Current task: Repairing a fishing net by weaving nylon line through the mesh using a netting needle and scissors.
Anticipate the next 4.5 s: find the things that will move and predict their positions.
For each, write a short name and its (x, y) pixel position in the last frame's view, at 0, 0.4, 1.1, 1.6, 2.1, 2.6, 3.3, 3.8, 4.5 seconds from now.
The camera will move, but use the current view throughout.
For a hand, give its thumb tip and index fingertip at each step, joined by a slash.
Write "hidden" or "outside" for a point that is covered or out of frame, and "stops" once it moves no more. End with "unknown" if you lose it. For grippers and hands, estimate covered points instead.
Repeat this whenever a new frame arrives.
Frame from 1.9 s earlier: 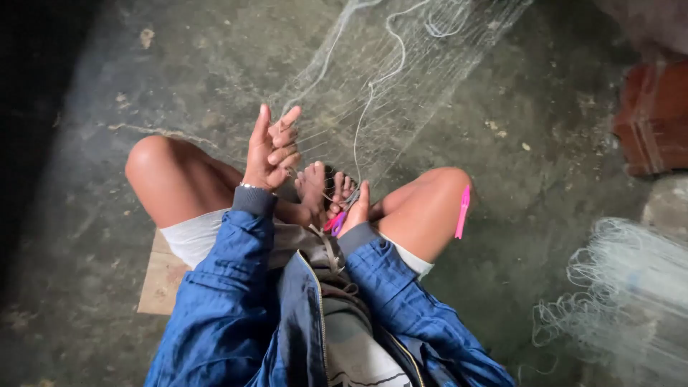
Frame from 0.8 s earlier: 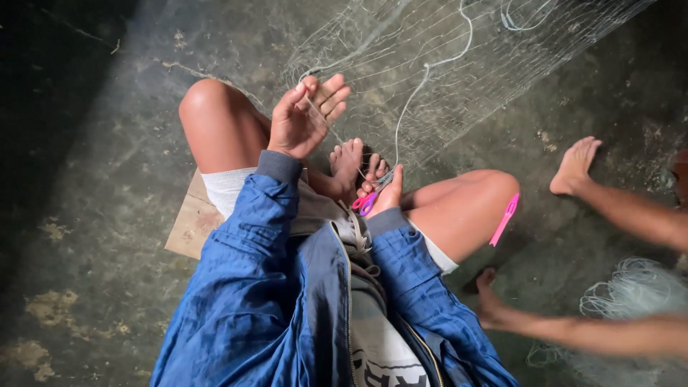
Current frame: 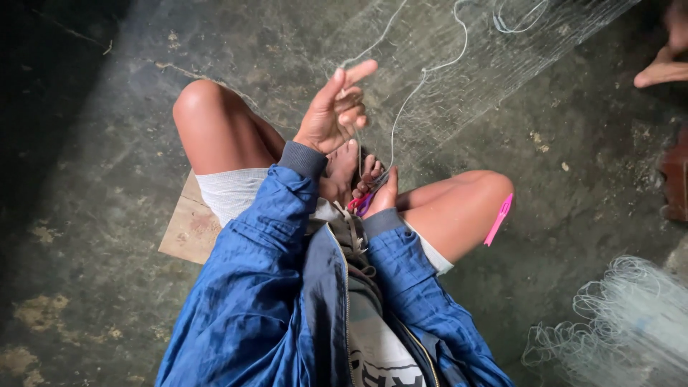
clear nylon fishing net with white edge cord: (446, 67) (438, 61) (433, 59) (428, 54) (420, 40) (421, 46) (435, 56) (433, 59) (433, 61)
small pink and purple scissors: (365, 199) (364, 198) (364, 195) (367, 193) (376, 203) (420, 182) (432, 191) (447, 177) (445, 175)
left hand: (341, 72)/(374, 65) (358, 90)/(366, 87) (324, 70)/(321, 74) (355, 84)/(329, 69) (389, 107)/(365, 94) (399, 127)/(376, 105) (406, 123)/(415, 114) (385, 104)/(393, 118) (381, 116)/(382, 134)
right hand: (396, 165)/(377, 176) (395, 163)/(375, 175) (394, 162)/(375, 170) (394, 163)/(376, 169) (394, 175)/(382, 173) (438, 156)/(427, 147) (446, 165)/(441, 156) (432, 159)/(432, 157) (428, 159)/(432, 153)

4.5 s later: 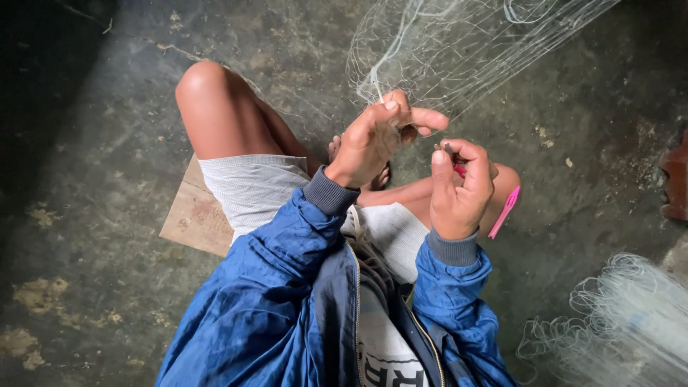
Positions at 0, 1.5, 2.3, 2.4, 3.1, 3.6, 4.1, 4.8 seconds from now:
clear nylon fishing net with white edge cord: (451, 48) (454, 52) (443, 42) (430, 41) (425, 57) (433, 60) (428, 58) (443, 76)
small pink and purple scissors: (458, 168) (456, 158) (456, 207) (460, 217) (469, 202) (476, 216) (470, 230) (470, 230)
pink netting needle: (504, 212) (504, 212) (504, 212) (504, 212) (504, 212) (504, 212) (512, 196) (496, 187)
left hand: (395, 105)/(395, 123) (401, 112)/(398, 125) (387, 94)/(390, 112) (377, 87)/(385, 102) (384, 85)/(391, 99) (391, 93)/(398, 100) (390, 95)/(394, 107) (418, 132)/(400, 125)
right hand: (441, 151)/(446, 145) (448, 145)/(451, 131) (470, 184)/(468, 174) (457, 204)/(465, 192) (460, 213)/(462, 197) (460, 219)/(472, 218) (503, 199)/(520, 191) (494, 189)/(491, 180)

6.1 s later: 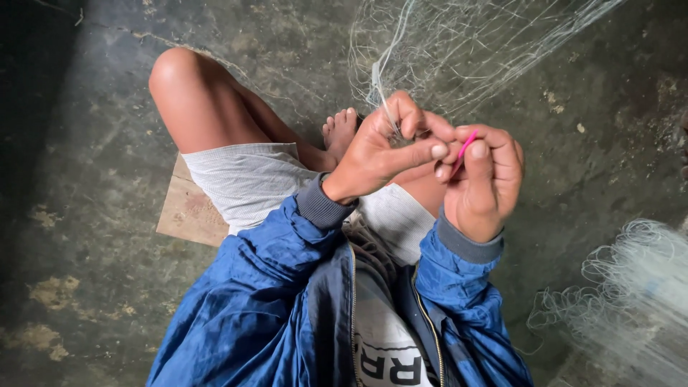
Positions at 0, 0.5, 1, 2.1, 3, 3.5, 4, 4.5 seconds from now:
clear nylon fishing net with white edge cord: (451, 48) (432, 44) (427, 43) (423, 37) (435, 43) stops
pink netting needle: (463, 153) (529, 164) (604, 183) (609, 180) (461, 159) (480, 154) (473, 148) (471, 146)
left hand: (439, 149)/(407, 135) (411, 115)/(384, 108) (408, 110)/(382, 105) (403, 104)/(376, 101) (420, 124)/(390, 110) (413, 124)/(388, 111) (418, 130)/(391, 112) (423, 130)/(393, 111)
right hand: (480, 143)/(458, 138) (550, 161)/(551, 150) (640, 192)/(646, 174) (646, 186)/(650, 172) (433, 123)/(439, 116) (461, 131)/(455, 125) (450, 131)/(444, 124) (449, 129)/(444, 122)

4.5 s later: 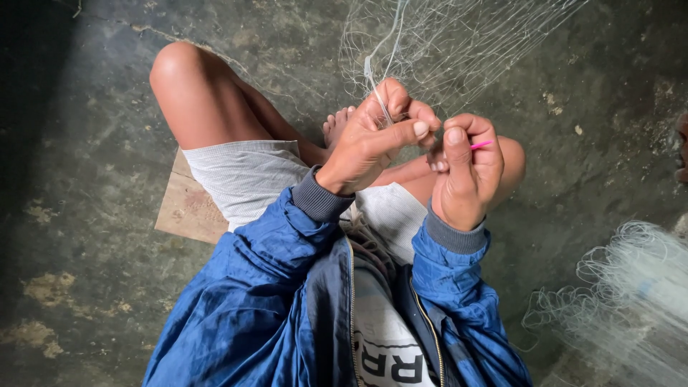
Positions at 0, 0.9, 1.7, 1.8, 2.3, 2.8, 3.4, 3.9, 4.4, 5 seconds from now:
pink netting needle: (476, 146) (475, 149) (469, 139) (452, 127) (431, 125) (375, 218) (435, 145) (446, 155) (494, 217) (439, 179)
right hand: (454, 129)/(448, 122) (452, 130)/(450, 124) (465, 138)/(469, 125) (460, 129)/(456, 118) (430, 132)/(434, 115) (378, 241)/(364, 244) (441, 150)/(436, 142) (447, 157)/(442, 137) (504, 223)/(500, 209) (419, 186)/(409, 168)

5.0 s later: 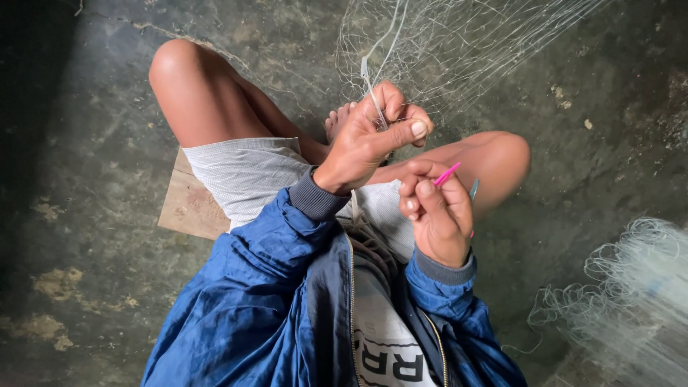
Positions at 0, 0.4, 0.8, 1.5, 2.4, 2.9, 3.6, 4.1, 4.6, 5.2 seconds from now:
clear nylon fishing net with white edge cord: (443, 45) (445, 45) (445, 44) (450, 47) (450, 48) (451, 45) (448, 51) (456, 50) (446, 47) (450, 48)
pink netting needle: (442, 178) (439, 187) (437, 188) (434, 188) (437, 194) (458, 187) (486, 187) (496, 183) (452, 181) (436, 195)
left hand: (419, 127)/(393, 116) (423, 127)/(396, 116) (423, 129)/(395, 118) (417, 127)/(394, 115) (431, 125)/(399, 116) (431, 124)/(399, 113) (411, 114)/(396, 111) (413, 121)/(400, 115) (405, 114)/(394, 110) (415, 125)/(400, 119)
right hand: (422, 185)/(412, 167) (416, 188)/(407, 173) (413, 187)/(406, 176) (409, 187)/(404, 179) (411, 190)/(404, 185) (432, 184)/(426, 183) (458, 186)/(453, 176) (464, 183)/(461, 181) (427, 180)/(422, 171) (415, 188)/(407, 173)

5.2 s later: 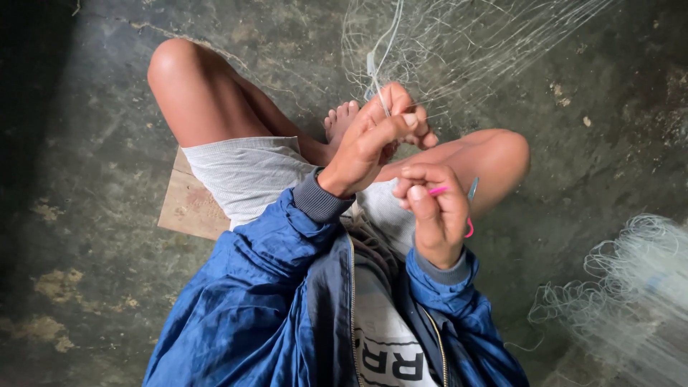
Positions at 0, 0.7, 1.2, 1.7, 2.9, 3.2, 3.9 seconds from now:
pink netting needle: (434, 192) (428, 186) (428, 188) (434, 188) (437, 173) (471, 152) (451, 149)
left hand: (413, 122)/(398, 116) (432, 131)/(398, 119) (428, 126)/(393, 121) (431, 133)/(394, 129) (431, 128)/(401, 115) (425, 125)/(395, 115) (430, 131)/(401, 124)
right hand: (413, 186)/(405, 171) (409, 180)/(402, 169) (409, 178)/(398, 174) (414, 179)/(404, 183) (433, 180)/(412, 161) (470, 149)/(471, 145) (449, 159)/(467, 135)

